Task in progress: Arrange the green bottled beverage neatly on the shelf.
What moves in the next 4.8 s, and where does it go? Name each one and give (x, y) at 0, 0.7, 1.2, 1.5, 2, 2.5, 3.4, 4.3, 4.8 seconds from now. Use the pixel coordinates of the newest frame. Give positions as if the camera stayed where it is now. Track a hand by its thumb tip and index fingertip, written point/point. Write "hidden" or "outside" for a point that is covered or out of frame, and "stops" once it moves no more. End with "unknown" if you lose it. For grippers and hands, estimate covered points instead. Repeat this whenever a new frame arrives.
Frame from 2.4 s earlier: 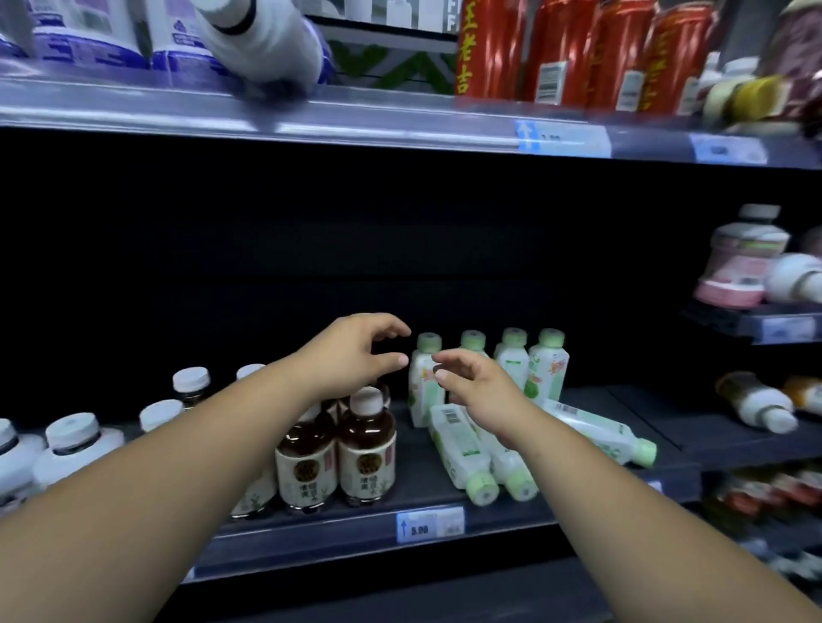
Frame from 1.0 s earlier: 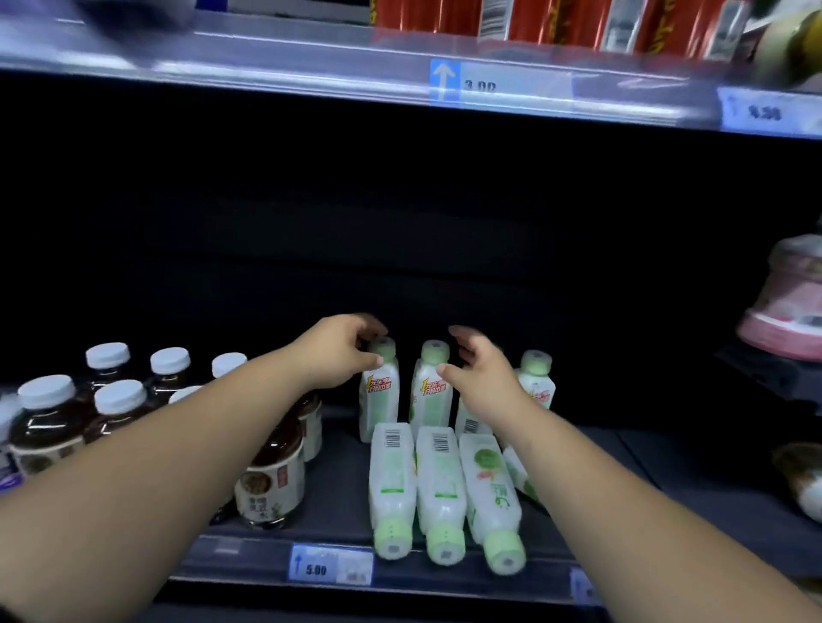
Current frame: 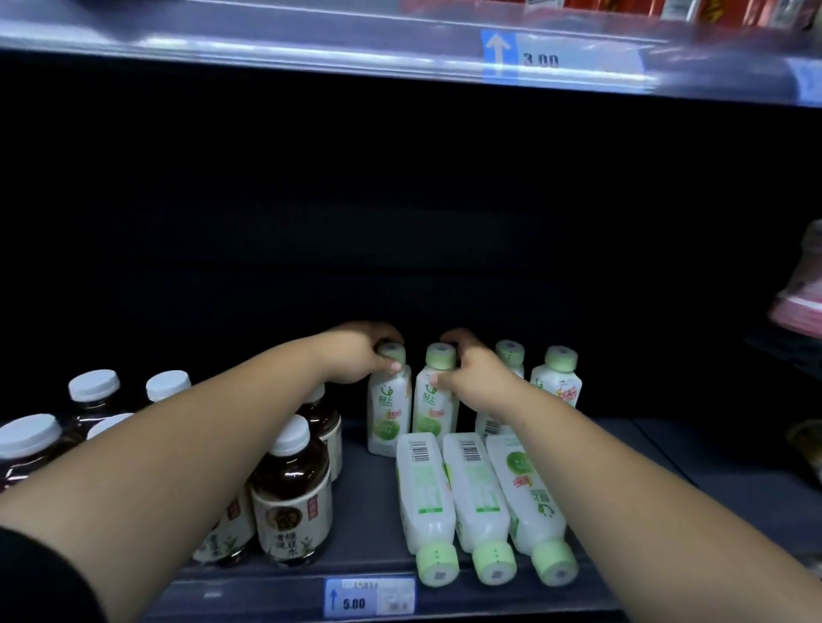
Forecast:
white bottle with green cap: (389, 402) (391, 413) (418, 438) stops
white bottle with green cap: (425, 504) (425, 504) (425, 504) (425, 504) (425, 504) (428, 503) (398, 497) (385, 497) (391, 499)
white bottle with green cap: (478, 504) (478, 504) (478, 504) (478, 504) (478, 504) (478, 503) (491, 504) (470, 495) (451, 500)
left hand: (400, 365)/(402, 338) (403, 371)/(399, 346) (441, 384)/(442, 341) (468, 463)/(459, 410) (469, 587)/(433, 525) (465, 574)/(431, 550) (433, 422)/(400, 401) (424, 441)/(403, 398) (422, 448)/(408, 415)
right hand: (429, 375)/(438, 340) (429, 377)/(427, 336) (468, 402)/(467, 349) (481, 460)/(476, 402) (510, 585)/(528, 556) (478, 563)/(504, 529) (481, 419)/(488, 410) (463, 433)/(459, 399) (448, 430)/(435, 401)

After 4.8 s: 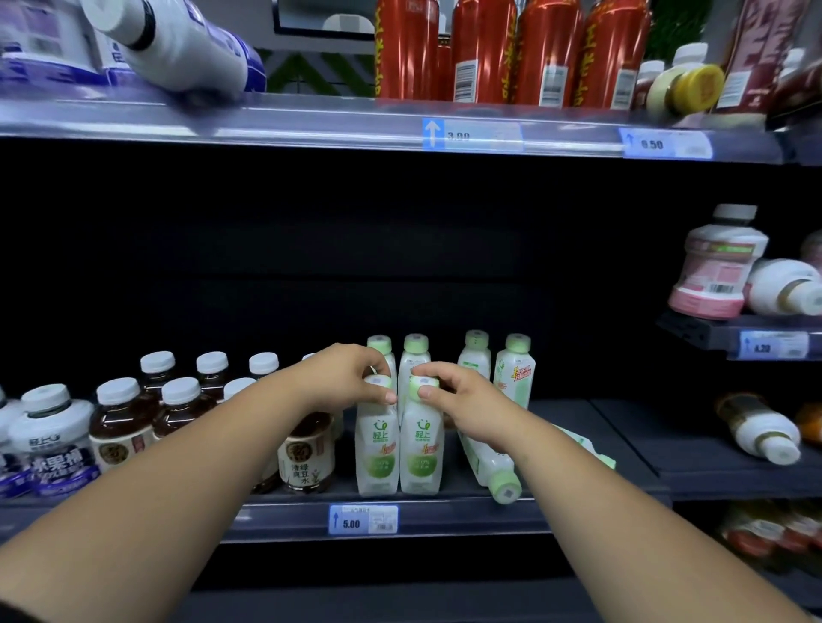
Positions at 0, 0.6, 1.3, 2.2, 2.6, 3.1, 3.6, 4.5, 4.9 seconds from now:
white bottle with green cap: (380, 353) (380, 353) (380, 368) (394, 378) stops
white bottle with green cap: (414, 361) (414, 361) (415, 368) (433, 378) stops
white bottle with green cap: (421, 438) (409, 450) stops
white bottle with green cap: (489, 464) (489, 464) (489, 464) (489, 464) (489, 464) (496, 443) (496, 444) (519, 433) (514, 437)
white bottle with green cap: (581, 446) (581, 446) (581, 446) (581, 446) (581, 446) (563, 444) (559, 446) (598, 437) (587, 438)
left hand: (399, 398)/(390, 378) (392, 356)/(386, 354) (390, 355)/(392, 341) (420, 351)/(421, 334) (509, 430)/(507, 407) (533, 485)/(506, 467) (535, 484)/(503, 477) (539, 387)/(540, 370) (538, 391)/(519, 378)
right hand: (418, 386)/(409, 367) (424, 356)/(419, 341) (413, 349)/(409, 336) (442, 362)/(437, 339) (529, 432)/(540, 405) (585, 467)/(596, 439) (583, 477)/(590, 456) (578, 395)/(575, 374) (567, 393)/(566, 379)

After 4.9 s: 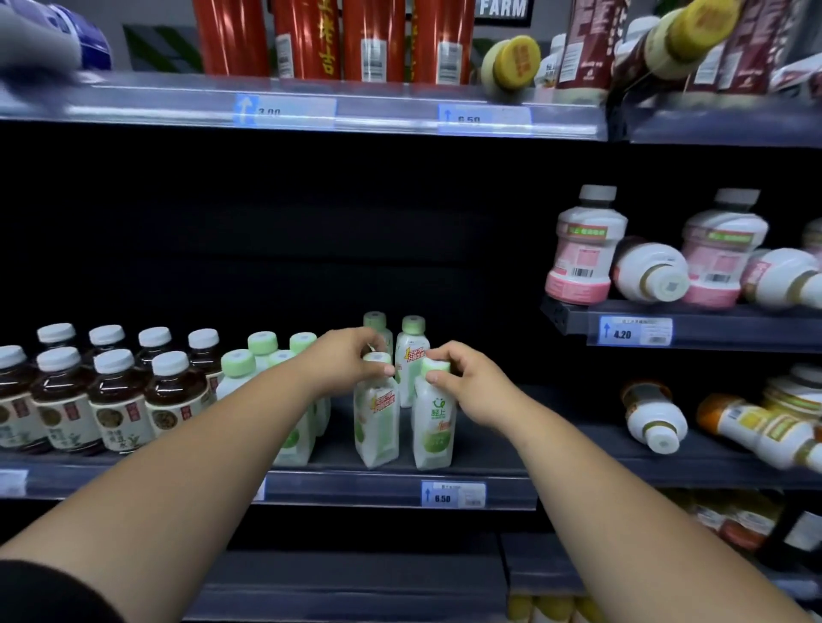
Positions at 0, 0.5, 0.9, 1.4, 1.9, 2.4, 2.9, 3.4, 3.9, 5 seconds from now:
white bottle with green cap: (375, 329) (375, 329) (375, 329) (375, 329) (375, 329) (371, 351) (371, 358) (360, 358) (345, 356) (332, 346)
white bottle with green cap: (411, 358) (411, 358) (411, 358) (411, 358) (411, 358) (410, 357) (411, 361) (397, 358) (379, 353) (378, 346)
white bottle with green cap: (376, 414) (368, 410) (361, 416) (331, 415) stops
white bottle with green cap: (433, 416) (427, 414) (404, 413) (373, 414) stops
left hand: (394, 370)/(381, 356) (379, 362)/(381, 342) (371, 367)/(373, 354) (338, 370)/(343, 357) (338, 343)/(344, 326) (379, 319)/(378, 302) (385, 330)/(388, 320) (363, 342)/(375, 329) (341, 357)/(356, 344) (280, 395)/(287, 333)
right hand: (424, 372)/(422, 358) (433, 390)/(418, 350) (404, 390)/(403, 344) (379, 390)/(376, 365) (389, 355)/(394, 335) (417, 333)/(426, 311) (402, 331)/(412, 317) (394, 333)/(389, 321) (374, 346)/(369, 335) (315, 395)/(349, 336)

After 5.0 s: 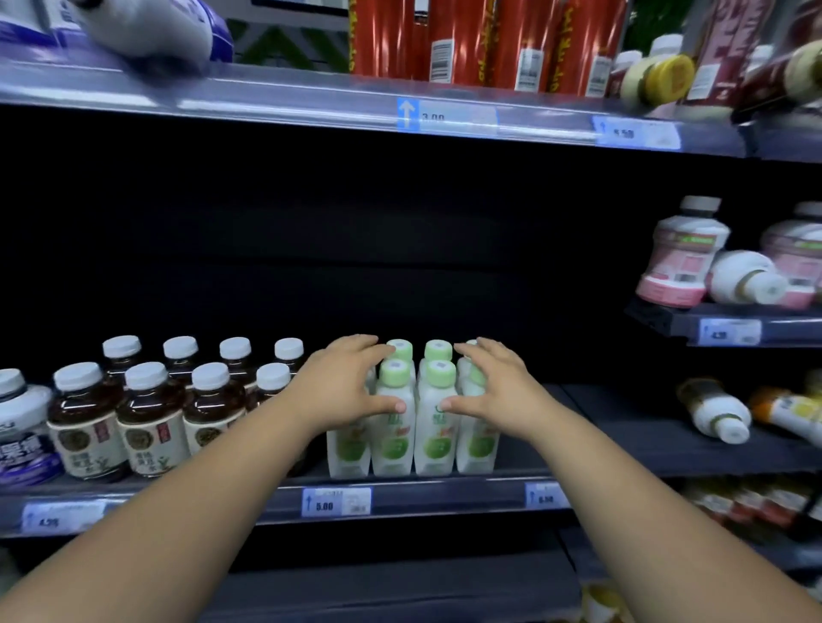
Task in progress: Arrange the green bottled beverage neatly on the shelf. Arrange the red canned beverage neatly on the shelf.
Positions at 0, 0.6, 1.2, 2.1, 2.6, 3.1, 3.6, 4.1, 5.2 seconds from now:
red can with yellow lettering: (381, 39) (381, 39) (381, 39) (381, 39) (383, 24) (296, 24) (288, 13) (293, 17) (307, 9)
red can with yellow lettering: hidden outside outside outside outside outside (355, 19) (360, 17) (375, 22)
left hand: (405, 403)/(393, 340) (429, 451)/(406, 363) (471, 238)/(437, 130) outside (423, 36)/outside (323, 29)/outside (332, 32)/outside (322, 35)/outside (352, 41)/outside
right hand: (439, 402)/(456, 340) (483, 442)/(500, 353) (538, 241)/(560, 148) outside outside outside (324, 9)/outside (332, 31)/outside (419, 44)/outside

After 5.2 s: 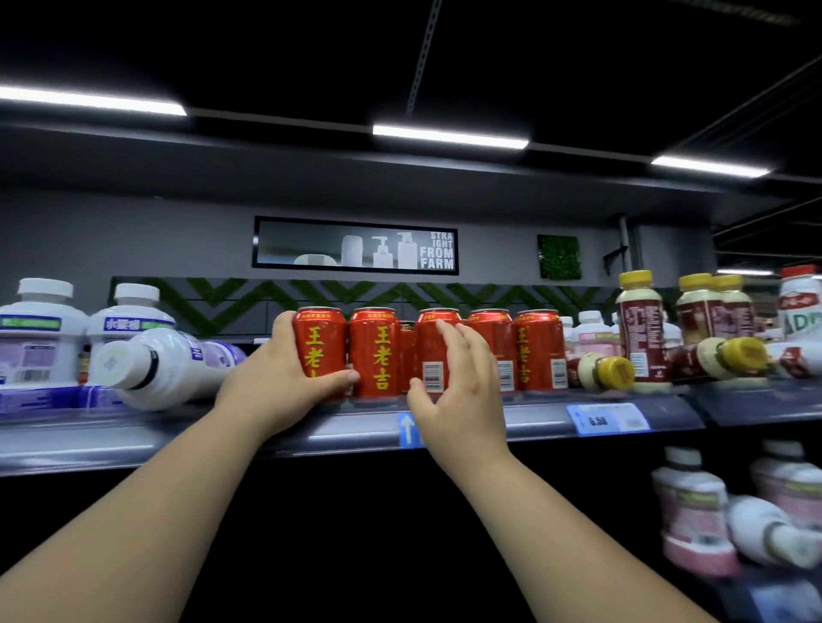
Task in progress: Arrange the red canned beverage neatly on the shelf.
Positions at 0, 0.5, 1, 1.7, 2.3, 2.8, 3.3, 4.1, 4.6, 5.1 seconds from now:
red can with yellow lettering: (492, 347) (492, 347) (492, 347) (492, 347) (501, 344) (496, 346) (494, 344) (476, 350) stops
left hand: (358, 373)/(302, 316) (355, 372)/(299, 311) (345, 374)/(300, 315) (398, 388)/(362, 311) (525, 361)/(486, 307) (523, 360)/(484, 300) (532, 365)/(483, 305) (469, 370)/(433, 317) (454, 367)/(428, 323) (501, 360)/(468, 310)
right hand: (415, 375)/(438, 316) (415, 375)/(457, 303) (409, 372)/(458, 319) (478, 378)/(504, 325) (541, 361)/(563, 309) (538, 356)/(574, 303) (544, 360)/(581, 302) (533, 362)/(563, 307) (512, 366)/(544, 307) (519, 367)/(552, 318)

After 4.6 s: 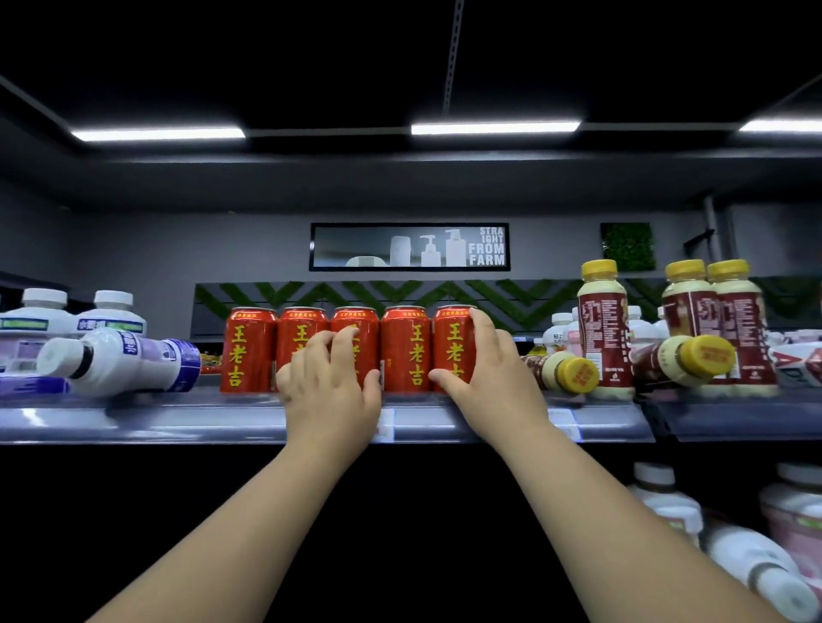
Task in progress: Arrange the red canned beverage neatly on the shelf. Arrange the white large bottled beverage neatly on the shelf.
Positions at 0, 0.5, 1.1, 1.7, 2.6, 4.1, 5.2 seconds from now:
large white bottle with purple label: (122, 362) (122, 362) (122, 362) (122, 362) (123, 359) (167, 340) (173, 341)
large white bottle with purple label: (109, 317) (109, 317) (109, 317) (109, 317) (109, 317) (102, 342) (114, 342)
left hand: (372, 366)/(346, 322) (422, 359)/(389, 308) (416, 364)/(393, 313) (241, 405)/(225, 349) (47, 397)/(41, 325) (96, 372)/(88, 326) (105, 372)/(93, 336)
right hand: (431, 366)/(474, 304) (439, 367)/(485, 315) (439, 366)/(485, 313) (267, 415)/(293, 347) (70, 398)/(103, 333) (99, 367)/(187, 302) (121, 372)/(191, 307)

